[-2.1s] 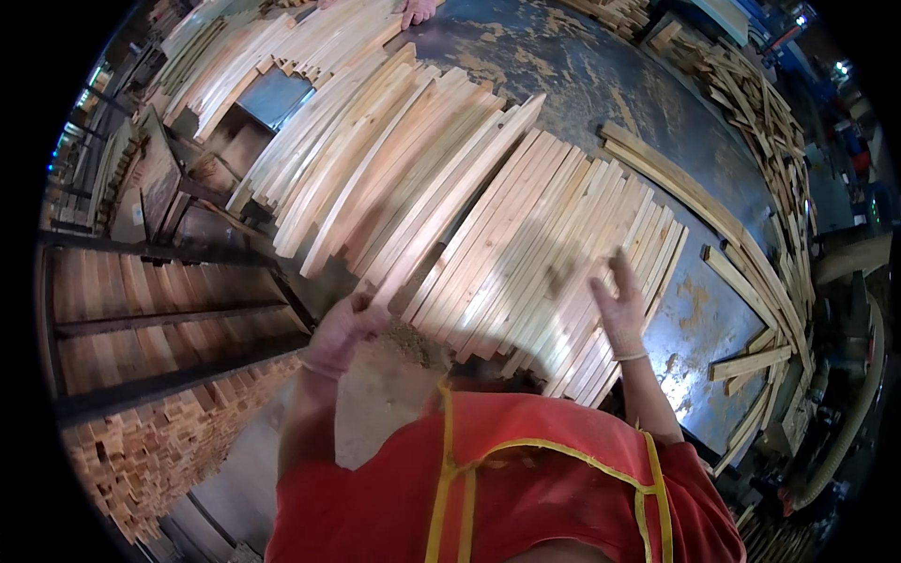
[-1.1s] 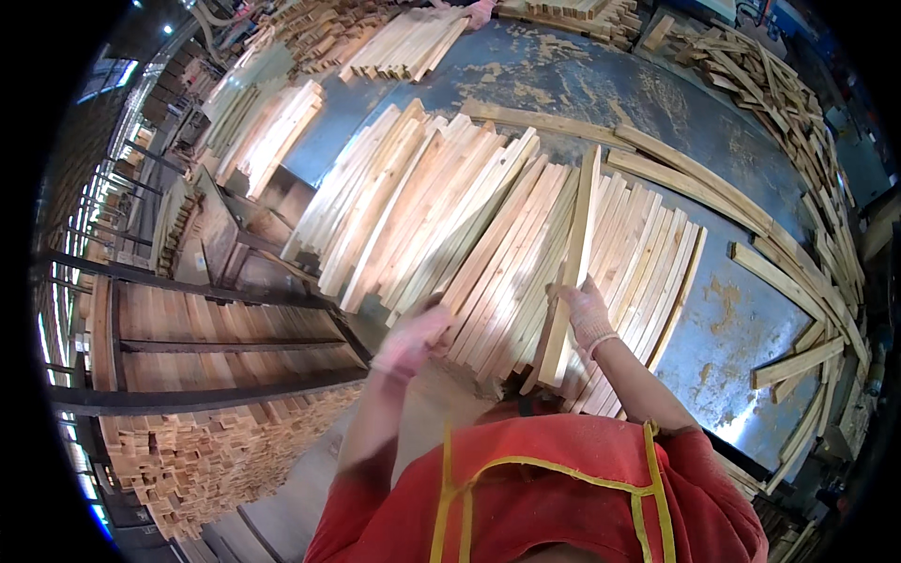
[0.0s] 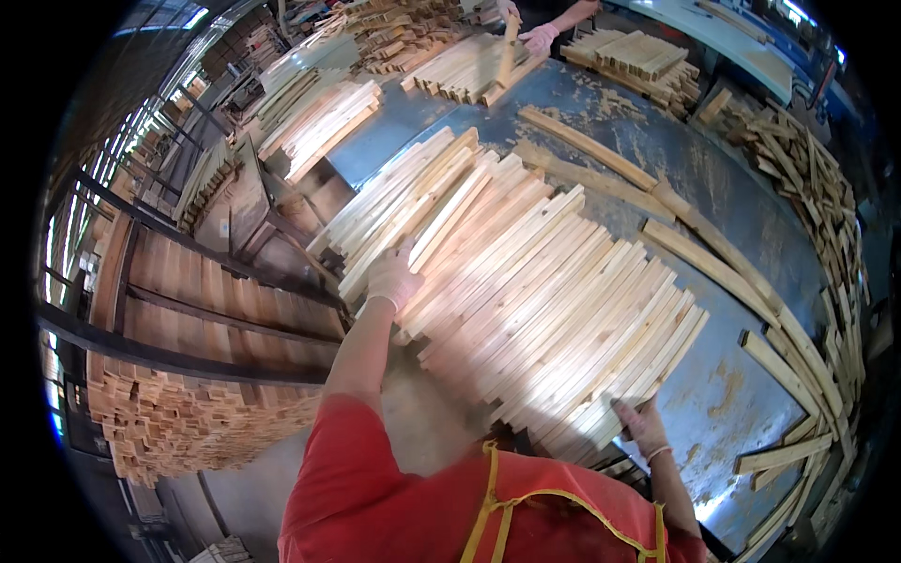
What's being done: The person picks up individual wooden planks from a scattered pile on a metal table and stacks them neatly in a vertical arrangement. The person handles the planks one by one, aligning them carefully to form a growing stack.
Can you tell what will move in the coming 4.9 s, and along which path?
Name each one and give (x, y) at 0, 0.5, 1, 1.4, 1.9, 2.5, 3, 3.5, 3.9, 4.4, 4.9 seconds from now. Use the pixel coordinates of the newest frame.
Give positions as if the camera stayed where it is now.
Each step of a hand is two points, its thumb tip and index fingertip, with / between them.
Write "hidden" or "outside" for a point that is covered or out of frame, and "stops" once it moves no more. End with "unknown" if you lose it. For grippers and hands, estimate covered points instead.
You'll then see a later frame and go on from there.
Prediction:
pinkish wooden plank: (450, 218) (445, 202) (392, 158) (406, 207) (469, 239) (448, 246) hidden hidden hidden hidden hidden
golden wooden plank: hidden (529, 35) (529, 35) (529, 35) (529, 35) (444, 158) (472, 159) (555, 206) (599, 321) (588, 436) outside
tan wooden plank: (711, 267) (711, 267) (711, 267) (711, 267) (649, 231) (582, 284) (735, 307) (735, 307) (735, 307) hidden hidden
short wooden plank: (781, 370) (781, 370) (781, 370) (781, 370) (781, 370) (781, 370) (781, 370) (673, 379) (684, 284) (684, 284) (661, 372)
left hand: (422, 277)/(403, 239) (417, 266)/(397, 232) (373, 203)/(356, 180) (388, 267)/(365, 231) (430, 286)/(420, 251) (417, 185)/(426, 192) (426, 205)/(448, 208) (500, 234)/(529, 253) (515, 325)/(523, 319) (613, 334)/(621, 339) (657, 330)/(682, 324)
right hand: (616, 403)/(641, 384) (615, 389)/(633, 379) (509, 302)/(505, 297) (521, 266)/(529, 252) (683, 274)/(689, 253) (544, 307)/(561, 307) (528, 306)/(552, 295) (662, 374)/(693, 355) (639, 349)/(671, 308) (543, 487)/(555, 475) outside

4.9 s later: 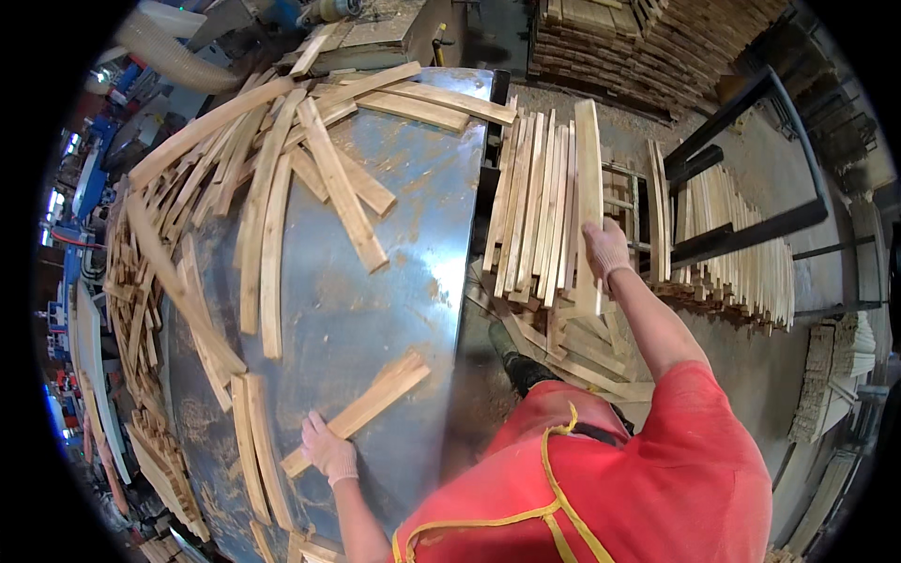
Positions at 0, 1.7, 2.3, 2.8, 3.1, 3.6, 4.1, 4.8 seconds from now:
short wooden plank: (359, 411) (359, 427) stops
bunch of pale wooden slats: (552, 204) (565, 192) (628, 200) (611, 190) stops
bunch of dusty wooden slats: hidden (537, 199) (537, 199) (545, 193) (542, 192) (549, 176) (533, 185) (542, 185)
left hand: (333, 436)/(311, 414) (328, 451)/(305, 427) (326, 456)/(301, 434) (328, 460)/(304, 433) (331, 457)/(308, 432) (336, 456)/(312, 432) (332, 454)/(309, 429) (332, 448)/(308, 425)
right hand: (587, 225)/(589, 226) (542, 205)/(578, 185) (614, 214)/(637, 192) (529, 202)/(547, 191) (517, 187)/(540, 176) (540, 183)/(565, 165) (498, 195)/(536, 169) (539, 175)/(559, 166)

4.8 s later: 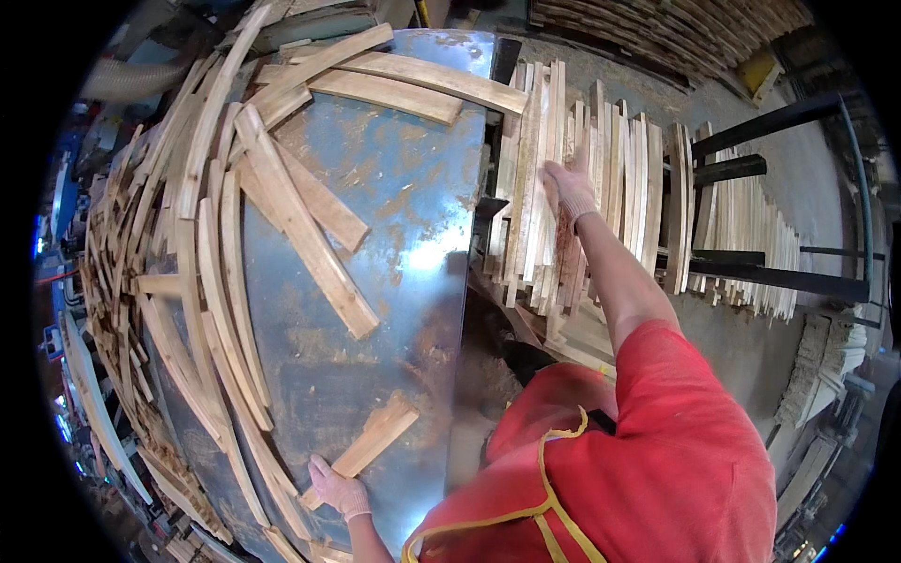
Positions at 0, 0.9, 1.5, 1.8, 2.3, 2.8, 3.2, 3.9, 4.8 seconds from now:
short wooden plank: (363, 453) (377, 533) (391, 552) (386, 553) hidden hidden hidden hidden hidden
tan wooden plank: hidden (260, 452) (276, 433) (272, 436) (358, 513) outside hidden hidden hidden
long wooden plank: hidden outside outside outside outside outside outside (286, 520) (262, 491)
yellowish wooden plank: hidden (311, 536) (311, 536) (311, 536) (311, 536) (311, 536) (311, 536) (311, 536) (313, 491)
left hand: (339, 476)/(313, 458) (434, 546)/(410, 552) (437, 554)/outside (435, 554)/outside (425, 557)/outside outside (425, 558)/(407, 560) (425, 552)/(405, 553) outside
right hand: (542, 168)/(565, 152) (430, 471)/(407, 445) (293, 421)/(260, 431) (283, 429)/(270, 427) (323, 507)/(317, 498) (319, 536)/(306, 528) (329, 554)/(315, 554) (306, 542)/(305, 532) (317, 479)/(290, 477)

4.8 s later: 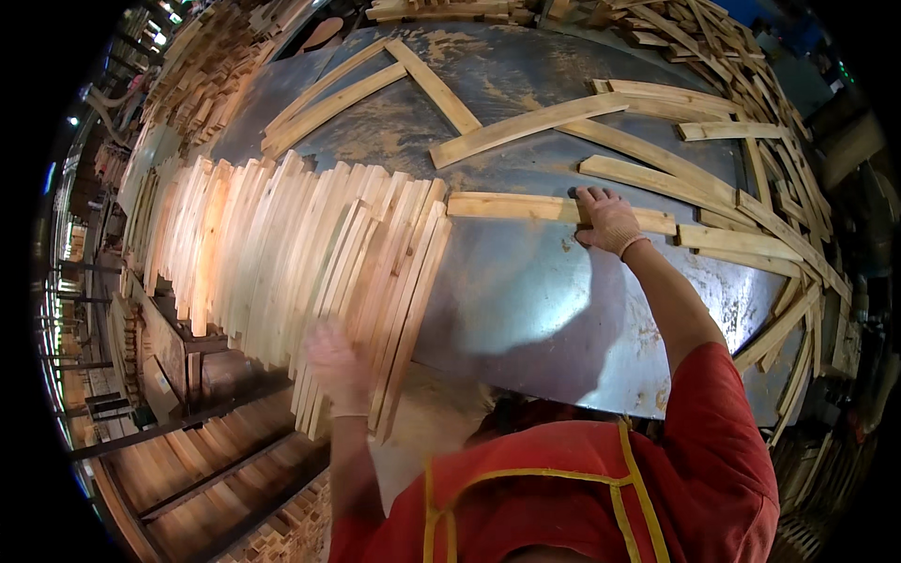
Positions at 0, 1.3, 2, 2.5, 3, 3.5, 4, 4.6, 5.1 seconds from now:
long wooden plank: (528, 124) (528, 124) (528, 124) (528, 124) (508, 118) (556, 304) (524, 323) (518, 272) (504, 309)
yellowish wooden plank: (556, 210) (439, 262) hidden hidden hidden hidden hidden hidden hidden
yellowish wooden plank: (662, 183) (624, 159) (493, 268) (479, 230) (381, 273) (375, 257) hidden hidden hidden
tan wooden plank: hidden hidden hidden hidden hidden (557, 194) (558, 215) (535, 279) (517, 313)
thin wooden plank: hidden hidden hidden hidden hidden hidden hidden (703, 315) (660, 158)
narrow wooden plank: hidden hidden hidden hidden hidden (714, 323) (714, 323) (714, 323) (534, 318)
left hand: (366, 346)/(336, 315) (430, 324)/(426, 285) (480, 364)/(455, 334) (461, 344)/(439, 302) (351, 361)/(320, 327) (395, 350)/(363, 313) (503, 333)/(479, 296) (520, 361)/(483, 318) (507, 406)/(497, 387)
right hand: (581, 229)/(584, 192) (643, 227)/(659, 175) (478, 298)/(488, 290) (467, 297)/(467, 280) (555, 171)/(559, 144) (546, 384)/(534, 361) (543, 388)/(537, 358) (708, 302)/(725, 286) (529, 316)/(531, 297)

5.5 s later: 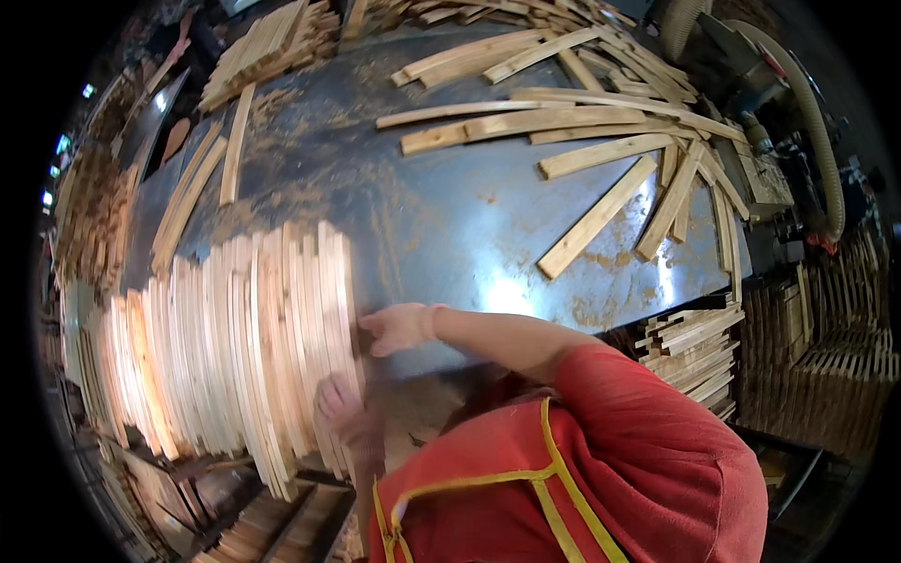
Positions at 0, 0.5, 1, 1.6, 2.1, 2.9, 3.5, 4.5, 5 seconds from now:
knotty wooden plank: (597, 215) (572, 232) (528, 261) (397, 260) (363, 305) hidden hidden hidden hidden
wide wooden plank: (514, 125) (514, 125) (514, 125) (514, 125) (416, 205) (377, 306) hidden hidden hidden
pair of long wooden planks: hidden (519, 90) (452, 111) (469, 165) (469, 165) (476, 165) (413, 295) (392, 301) hidden
pair of wooden planks: hidden hidden hidden (613, 187) (613, 187) (613, 187) (613, 187) (528, 197) (486, 275)
left hand: (371, 392)/(333, 374) (511, 308)/(494, 265) (486, 342)/(476, 329) (433, 323)/(422, 314) (385, 378)/(348, 360) (392, 391)/(358, 374) (434, 358)/(415, 341) (515, 315)/(487, 284) (499, 296)/(489, 286)
right hand: (383, 346)/(375, 325) (538, 244)/(521, 213) (525, 159)/(529, 131) (488, 398)/(472, 385) (472, 232)/(459, 213) (486, 219)/(490, 162) (428, 355)/(427, 329) (512, 200)/(505, 168) (482, 266)/(478, 267)

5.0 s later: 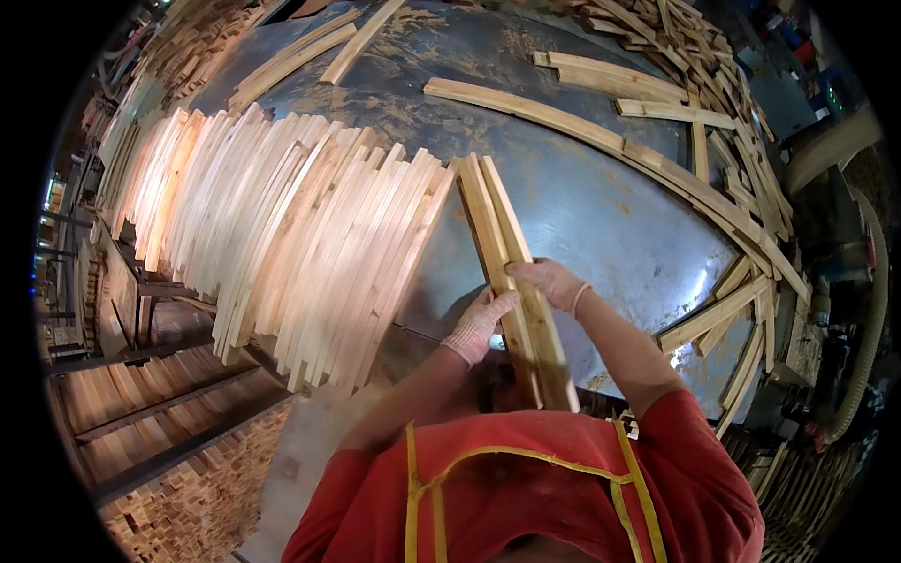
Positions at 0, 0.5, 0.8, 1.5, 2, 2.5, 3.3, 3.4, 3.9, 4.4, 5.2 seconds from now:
pair of wooden planks: (514, 274) (483, 264) (430, 253) (431, 250) hidden hidden hidden hidden hidden hidden hidden
bunch of wooden planks: (704, 197) (704, 197) (704, 197) (626, 162) (549, 237) (464, 254) (464, 240) (464, 240) hidden hidden hidden
yellowish wooden plank: (698, 144) (698, 144) (698, 144) (698, 144) (698, 144) (698, 144) (687, 201) (675, 241) (538, 266) (522, 273) (471, 280)
pale knotty wooden plank: (676, 111) (676, 111) (676, 111) (676, 111) (676, 111) (676, 111) (676, 111) (676, 111) (676, 111) (550, 211) (665, 205)
left hand: (515, 300)/(512, 286) (465, 291)/(453, 267) (436, 305)/(400, 265) (423, 305)/(394, 262) (517, 330)/(488, 285) (464, 326)/(443, 284) (443, 314)/(436, 282) (449, 309)/(439, 276) (503, 329)/(490, 284) (487, 321)/(486, 291) (262, 298)/(250, 273)
right hand: (515, 264)/(512, 263) (489, 251)/(490, 244) (442, 286)/(450, 264) (651, 226)/(655, 184) (542, 252)/(538, 251) (480, 273)/(476, 256) (665, 279)/(667, 265) (661, 306)/(646, 290) (479, 397)/(476, 373) (541, 264)/(568, 225) (579, 283)/(597, 259)

